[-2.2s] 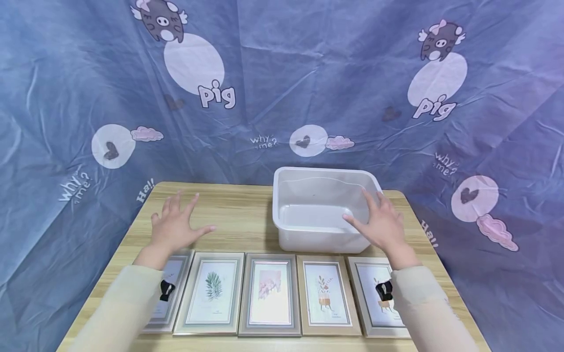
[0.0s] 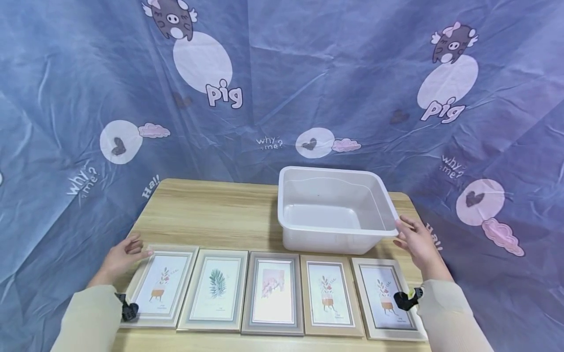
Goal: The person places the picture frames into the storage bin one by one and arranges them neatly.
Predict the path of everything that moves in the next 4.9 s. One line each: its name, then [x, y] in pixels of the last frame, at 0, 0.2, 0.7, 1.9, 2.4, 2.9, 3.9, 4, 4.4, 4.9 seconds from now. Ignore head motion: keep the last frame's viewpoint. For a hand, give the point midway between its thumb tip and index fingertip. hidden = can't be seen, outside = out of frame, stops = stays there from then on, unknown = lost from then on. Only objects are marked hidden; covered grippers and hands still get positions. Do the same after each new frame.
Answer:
cream picture frame with potted plant print: [162, 284] [162, 284] [162, 284] [159, 285] [152, 281] [151, 273] [147, 252] [151, 245] [165, 217] [184, 180]

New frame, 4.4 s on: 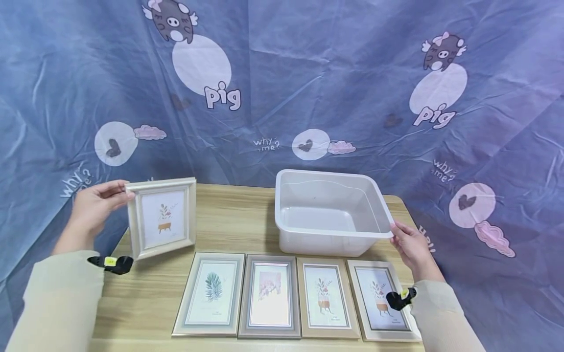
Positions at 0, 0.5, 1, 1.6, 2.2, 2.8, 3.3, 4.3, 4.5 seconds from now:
cream picture frame with potted plant print: [163, 217] [183, 181] [212, 158] [258, 146] [300, 155] [310, 176] [299, 189] [290, 198] [290, 199]
left hand: [131, 190] [144, 168] [174, 150] [227, 133] [277, 140] [293, 163] [289, 183] [287, 200] [288, 201]

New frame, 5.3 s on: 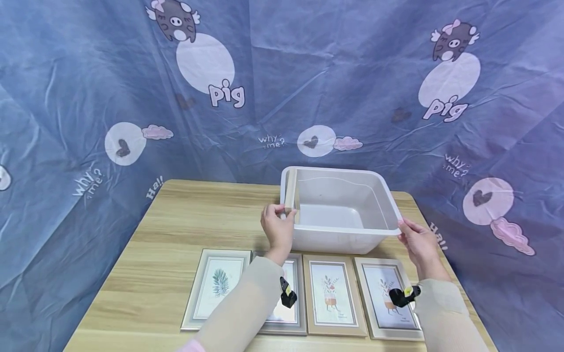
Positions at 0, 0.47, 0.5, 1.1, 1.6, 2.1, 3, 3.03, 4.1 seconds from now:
left hand: [295, 209] [292, 208] [292, 208] [289, 203] [290, 203] [281, 212] [221, 238] [220, 238] [207, 254]

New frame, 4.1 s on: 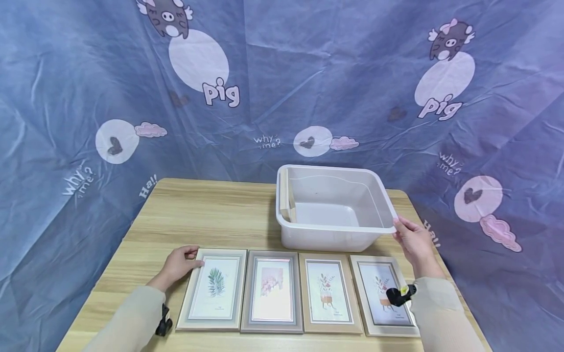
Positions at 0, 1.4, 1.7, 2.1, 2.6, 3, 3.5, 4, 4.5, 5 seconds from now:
blue-edged picture frame with green leaf print: [215, 287] [208, 275] [207, 270] [210, 264] [208, 246] [206, 221] [203, 192] [214, 158] [245, 134] [289, 130]
left hand: [202, 258] [195, 241] [195, 233] [194, 228] [183, 217] [173, 201] [167, 184] [177, 159] [207, 136] [254, 128]

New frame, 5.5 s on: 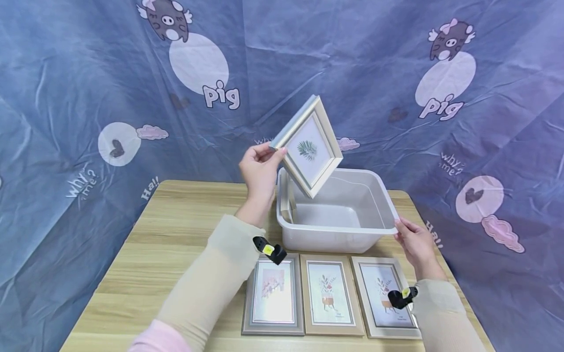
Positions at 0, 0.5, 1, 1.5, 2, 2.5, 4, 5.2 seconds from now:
blue-edged picture frame with green leaf print: [308, 149] [308, 174] [306, 187] [305, 195] [304, 198] [302, 199] [296, 199] [294, 196]
left hand: [284, 146] [293, 173] [299, 194] [303, 205] [304, 208] [306, 212] [299, 213] [296, 210]

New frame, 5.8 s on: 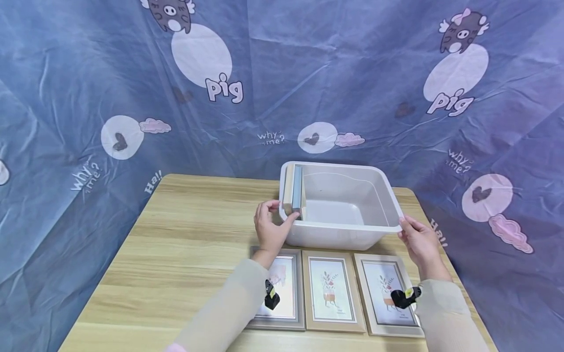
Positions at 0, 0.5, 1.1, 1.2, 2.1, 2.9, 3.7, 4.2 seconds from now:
silver picture frame with pink flower print: [277, 287] [277, 287] [277, 287] [277, 287] [275, 286] [269, 282] [265, 274] [262, 268]
left hand: [293, 209] [280, 224] [263, 243] [261, 246] [260, 256] [256, 249] [252, 236] [248, 229]

